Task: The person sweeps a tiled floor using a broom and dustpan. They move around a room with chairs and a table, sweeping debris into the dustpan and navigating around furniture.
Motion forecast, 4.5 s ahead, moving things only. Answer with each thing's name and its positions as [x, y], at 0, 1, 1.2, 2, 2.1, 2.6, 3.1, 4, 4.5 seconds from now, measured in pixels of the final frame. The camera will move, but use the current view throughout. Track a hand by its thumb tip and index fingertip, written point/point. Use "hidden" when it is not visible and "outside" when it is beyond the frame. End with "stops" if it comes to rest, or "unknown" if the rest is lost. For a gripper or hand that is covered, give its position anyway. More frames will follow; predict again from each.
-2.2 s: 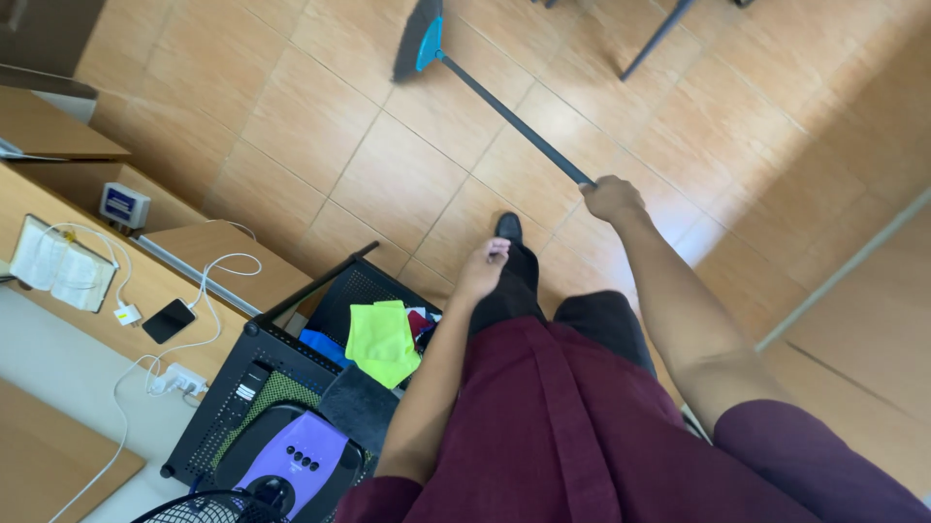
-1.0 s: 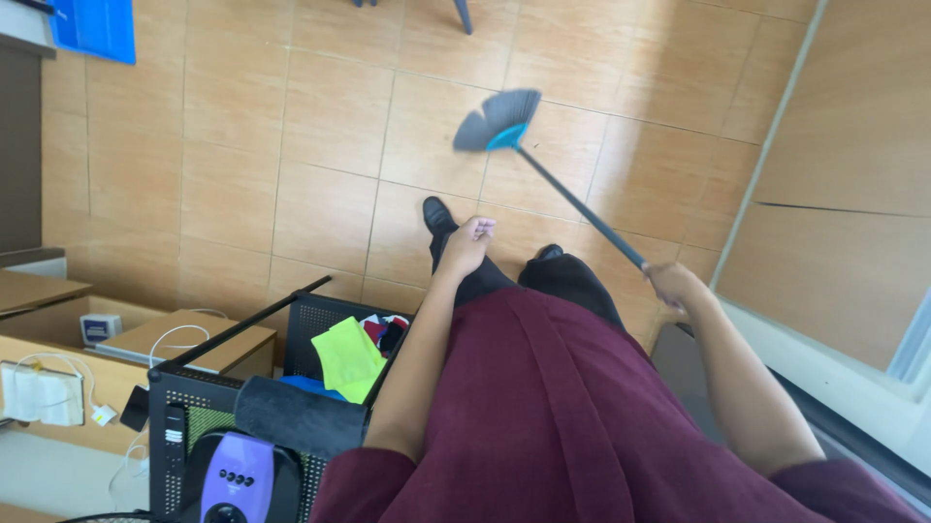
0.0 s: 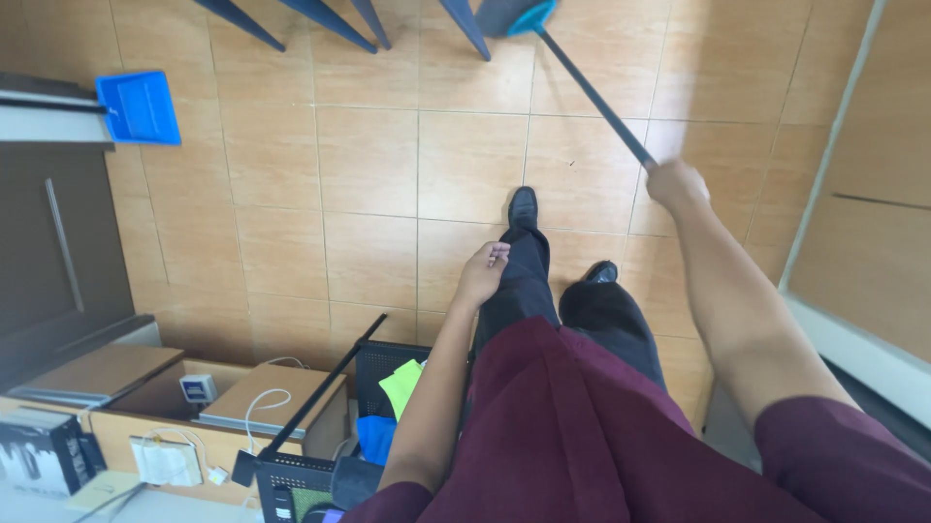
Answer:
broom with gray and teal handle: [589, 90] [768, 282] [790, 225] outside outside outside outside outside outside
left hand: [505, 255]/[507, 246] [829, 349]/[788, 342] [866, 304]/[823, 307] outside outside outside/[863, 6] outside outside outside
right hand: [648, 161]/[663, 175] [828, 441]/[820, 453] [876, 389]/[874, 382] outside outside outside outside outside outside

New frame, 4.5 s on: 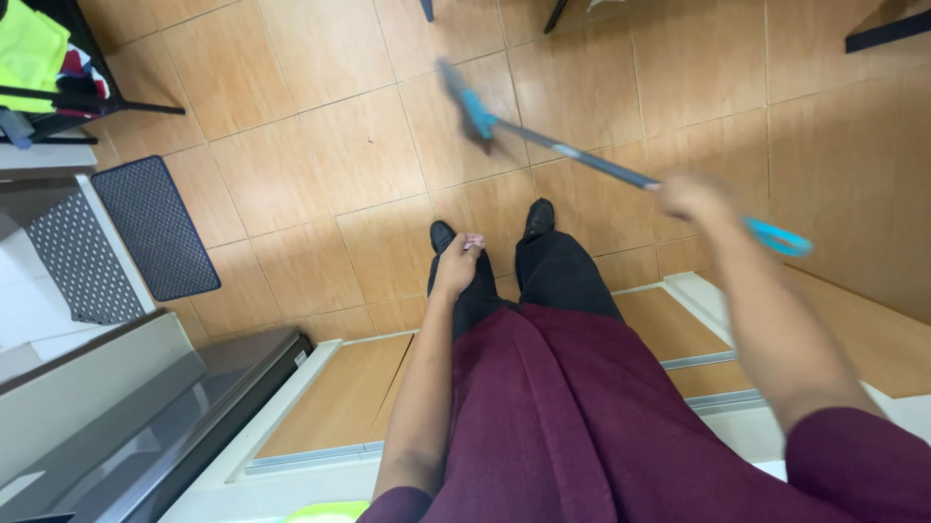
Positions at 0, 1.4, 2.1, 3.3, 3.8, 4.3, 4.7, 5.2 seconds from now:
broom with gray and teal handle: [589, 160] [464, 157] [344, 91] [308, 319] [294, 374] [197, 181] [153, 85] outside
left hand: [476, 243]/[479, 237] [340, 293]/[346, 289] [303, 273]/[308, 266] [207, 194]/[214, 194] [146, 188]/[156, 190] [84, 118]/[98, 123] [47, 70]/[62, 76] [19, 39]/[34, 45]
right hand: [654, 187]/[673, 207] [519, 184]/[545, 196] [383, 90]/[399, 85] [299, 383]/[295, 401] [269, 436]/[268, 440] [182, 213]/[203, 220] [141, 123]/[163, 130] [88, 44]/[88, 74]

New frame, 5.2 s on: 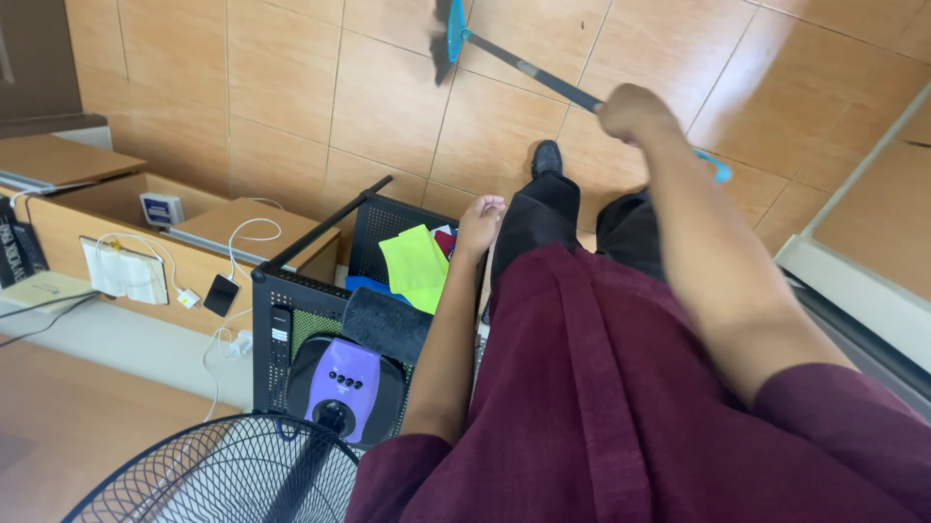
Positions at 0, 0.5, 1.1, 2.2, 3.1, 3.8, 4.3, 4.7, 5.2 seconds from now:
broom with gray and teal handle: [545, 78] [800, 97] [627, 85] [713, 147] [825, 8] outside outside outside outside
left hand: [497, 203]/[502, 200] [519, 184]/[525, 182] [521, 190]/[526, 187] [535, 164]/[541, 165] [731, 30]/[729, 36] [786, 13]/[783, 16] [724, 18]/[721, 20] [571, 79]/[576, 77] [469, 66]/[478, 62]
right hand: [597, 107]/[617, 133] [894, 167]/[910, 172] [697, 125]/[716, 144] [763, 194]/[776, 205] [850, 56]/[841, 61] outside [857, 28]/[850, 34] [595, 69]/[586, 77] outside

